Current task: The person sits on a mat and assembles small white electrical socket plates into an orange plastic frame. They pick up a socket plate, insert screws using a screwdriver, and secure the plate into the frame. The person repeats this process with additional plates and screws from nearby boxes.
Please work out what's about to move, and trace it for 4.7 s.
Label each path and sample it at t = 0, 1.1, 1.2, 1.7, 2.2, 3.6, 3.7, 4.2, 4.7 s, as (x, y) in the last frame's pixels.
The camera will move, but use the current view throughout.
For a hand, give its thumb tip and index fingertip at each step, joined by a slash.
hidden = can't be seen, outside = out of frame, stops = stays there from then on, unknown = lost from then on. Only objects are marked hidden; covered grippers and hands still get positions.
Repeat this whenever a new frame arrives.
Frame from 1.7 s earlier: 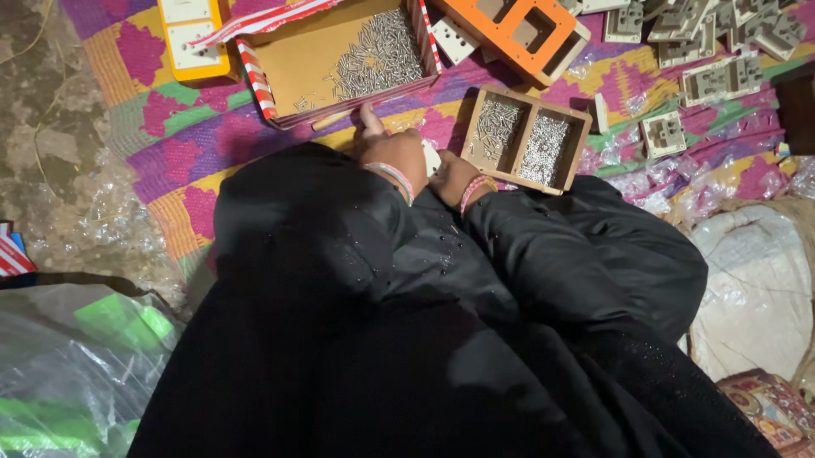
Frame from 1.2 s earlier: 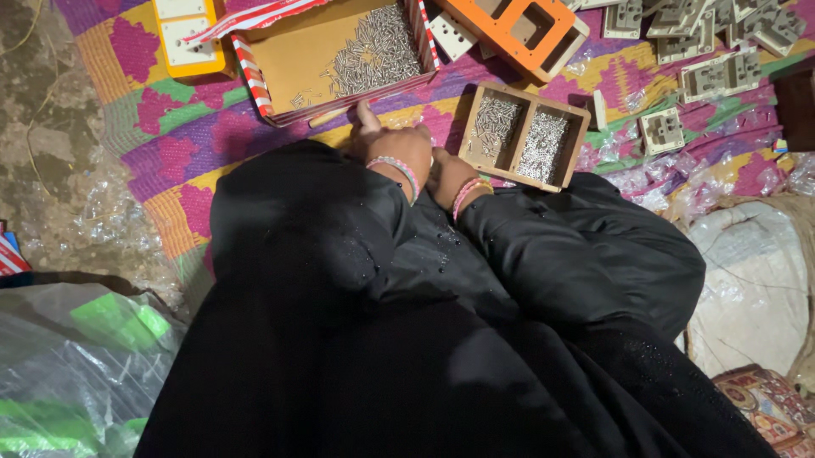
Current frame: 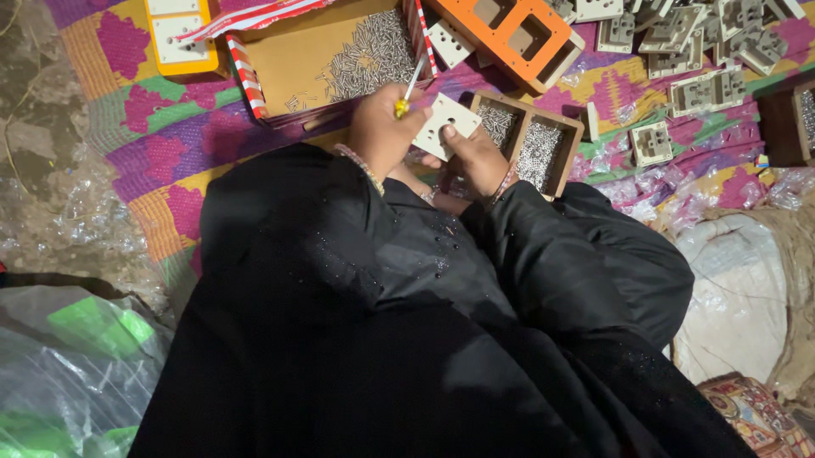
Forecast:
white socket plate: (447, 126) (446, 126) (444, 131) (435, 159) (437, 152) (438, 151) (438, 149) (437, 156) (450, 137)
yellow-handled screwdriver: (406, 97) (408, 99) (409, 98) (432, 125) hidden hidden hidden hidden hidden
left hand: (427, 110)/(420, 97) (424, 116)/(421, 108) (422, 119)/(420, 110) (434, 143)/(435, 135) (425, 160)/(418, 143) (422, 157)/(422, 146) (425, 157)/(423, 147) (420, 166)/(416, 155) (435, 155)/(437, 144)
right hand: (446, 125)/(430, 118) (457, 127)/(453, 117) (449, 133)/(451, 122) (421, 173)/(425, 171) (424, 162)/(441, 180) (429, 168)/(442, 164) (428, 170)/(441, 165) (426, 177)/(448, 168) (439, 150)/(455, 147)

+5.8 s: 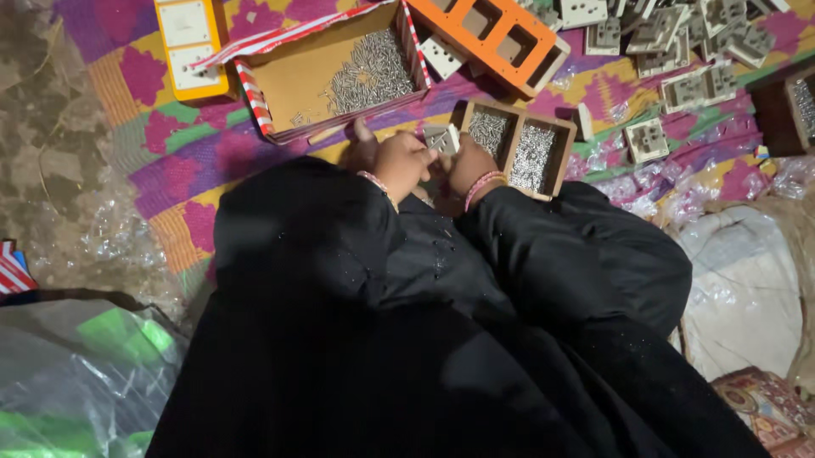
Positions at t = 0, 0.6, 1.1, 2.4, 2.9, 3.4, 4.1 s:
white socket plate: (442, 139) (439, 140) (444, 133) (436, 135) (435, 135) (432, 139) (458, 109)
left hand: (435, 154)/(430, 160) (432, 154)/(429, 162) (439, 146)/(431, 152) (428, 148)/(428, 158) (431, 145)/(430, 162) (420, 147)/(414, 150) (442, 139)/(436, 140)
right hand: (442, 159)/(456, 148) (439, 157)/(457, 150) (444, 148)/(461, 136) (437, 151)/(456, 140) (438, 151)/(456, 142) (435, 155)/(453, 147) (468, 128)/(483, 92)

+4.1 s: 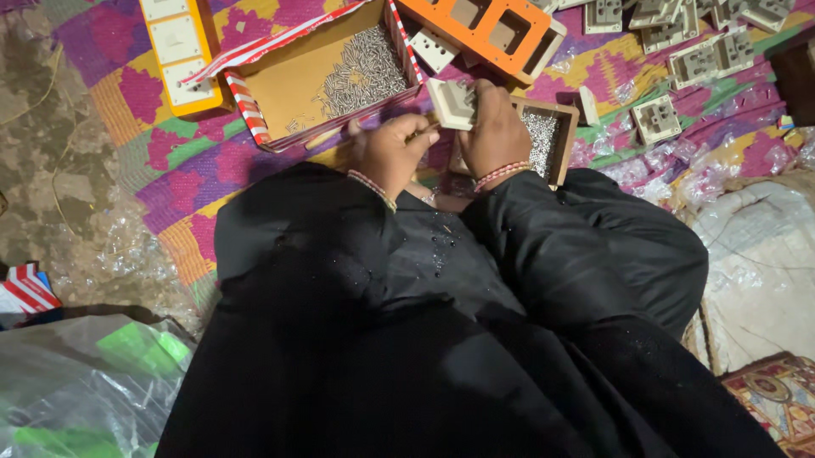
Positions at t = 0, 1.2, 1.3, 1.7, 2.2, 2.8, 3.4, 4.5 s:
white socket plate: (453, 104) (442, 133) (441, 134) (451, 143) (481, 196) (544, 244) (501, 255) (510, 227)
yellow-handled screwdriver: (418, 134) hidden hidden (404, 134) (433, 170) (389, 281) hidden hidden
left hand: (439, 136)/(433, 137) (406, 120)/(412, 106) (406, 119)/(408, 108) (434, 136)/(435, 133) (455, 182)/(454, 182) (419, 283)/(412, 260) outside (376, 265)/(364, 233)
right hand: (465, 123)/(477, 85) (442, 133)/(435, 142) (439, 136)/(434, 148) (453, 144)/(442, 143) (507, 210)/(488, 176) (584, 231)/(528, 217) (538, 240)/(478, 235) (537, 216)/(501, 202)

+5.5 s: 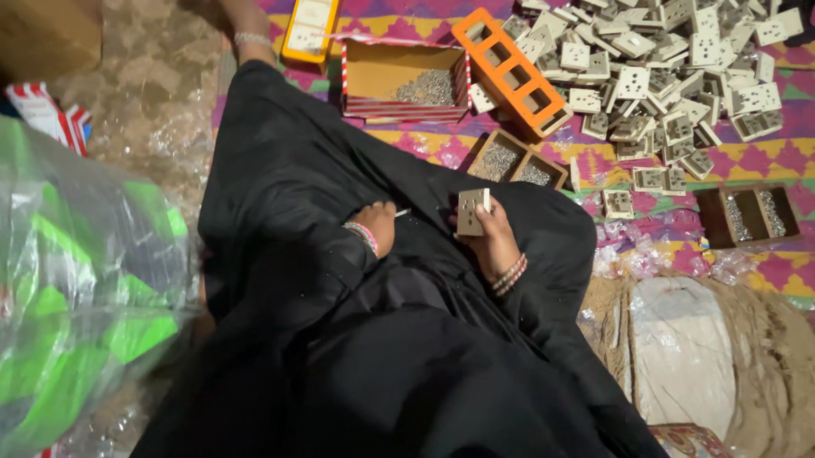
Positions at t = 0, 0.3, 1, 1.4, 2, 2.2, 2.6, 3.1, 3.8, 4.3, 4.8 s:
white socket plate: (472, 212) (433, 203) (423, 214) (424, 215) (424, 214) (425, 216) (429, 215) (426, 214) (424, 217) (423, 218) (428, 201)
yellow-handled screwdriver: (395, 215) (400, 199) (394, 208) (397, 210) (398, 211) (400, 211) (403, 209) (399, 208) (400, 220) (397, 219) (382, 214)
left hand: (387, 218)/(388, 212) (389, 216)/(395, 197) (393, 213)/(388, 212) (395, 217)/(390, 216) (395, 216)/(393, 215) (396, 220)/(392, 219) (398, 222)/(395, 220) (393, 219)/(389, 219) (404, 225)/(401, 229) (402, 222)/(397, 226) (382, 221)/(377, 212)
right hand: (481, 207)/(474, 194) (445, 194)/(426, 193) (428, 214)/(409, 211) (418, 223)/(411, 216) (425, 227)/(411, 214) (426, 230)/(415, 219) (428, 232)/(426, 216) (421, 230)/(425, 213) (419, 235)/(423, 214) (424, 233)/(417, 214) (426, 219)/(435, 186)

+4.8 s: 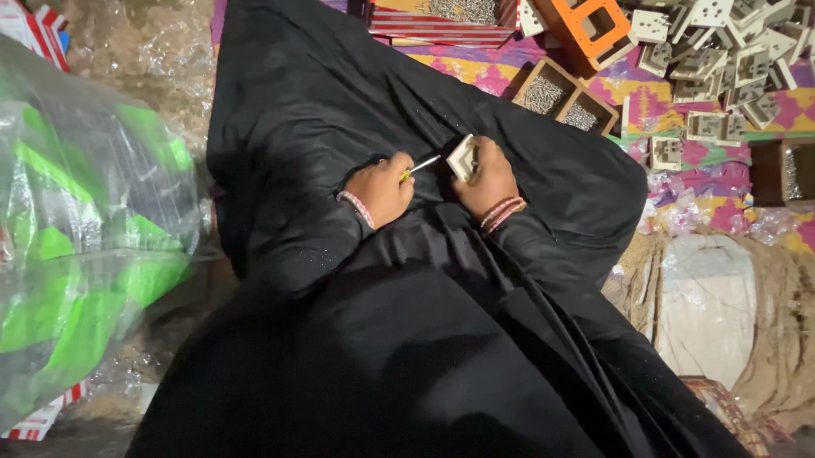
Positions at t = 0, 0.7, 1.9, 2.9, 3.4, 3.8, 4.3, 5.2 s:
white socket plate: (463, 158) (457, 162) (458, 160) (477, 159) (459, 174) (454, 173) stops
yellow-handled screwdriver: (411, 170) (423, 178) (422, 177) (423, 168) (436, 167) (438, 168) (436, 170) (441, 166)
left hand: (412, 179)/(406, 168) (417, 186)/(420, 178) (420, 185)/(413, 180) (425, 174)/(420, 165) (438, 176)/(430, 169) (438, 179)/(427, 174) (430, 181)/(425, 175) (440, 175)/(435, 162)
right hand: (458, 179)/(474, 142) (465, 176)/(465, 143) (467, 175)/(466, 140) (459, 175)/(471, 141) (461, 182)/(441, 165) (451, 188)/(434, 174) (454, 186)/(453, 166) (444, 185)/(445, 165)

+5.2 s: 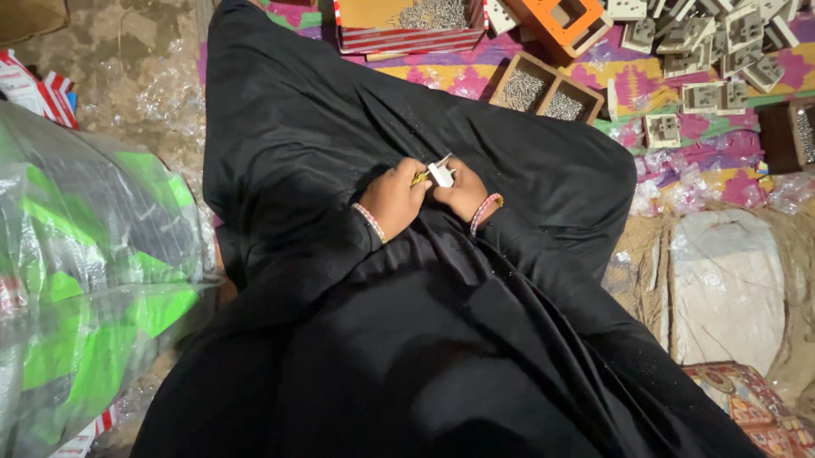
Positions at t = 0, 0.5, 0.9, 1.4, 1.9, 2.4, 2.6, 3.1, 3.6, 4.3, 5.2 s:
white socket plate: (441, 174) (445, 169) (467, 155) (449, 171) (441, 177) (421, 197) (419, 191) (420, 188) (417, 191) (418, 189) (419, 180)
yellow-handled screwdriver: (425, 173) (421, 176) (403, 185) (395, 184) (397, 176) (404, 177) (401, 174) (397, 196) (397, 197) (399, 195) (402, 187)
left hand: (425, 182)/(418, 170) (417, 186)/(412, 177) (399, 197)/(392, 187) (396, 194)/(394, 191) (412, 190)/(404, 175) (412, 188)/(407, 183) (409, 184)/(402, 176) (400, 201)/(396, 193) (399, 203)/(391, 198) (400, 200)/(393, 195) (403, 188)/(398, 187)
right hand: (434, 190)/(432, 171) (440, 186)/(440, 163) (465, 162)/(449, 155) (458, 172)/(434, 172) (434, 191)/(428, 158) (422, 201)/(416, 184) (422, 211)/(421, 193) (424, 203)/(427, 183) (423, 202)/(428, 181) (418, 207)/(435, 182) (425, 197)/(430, 173)

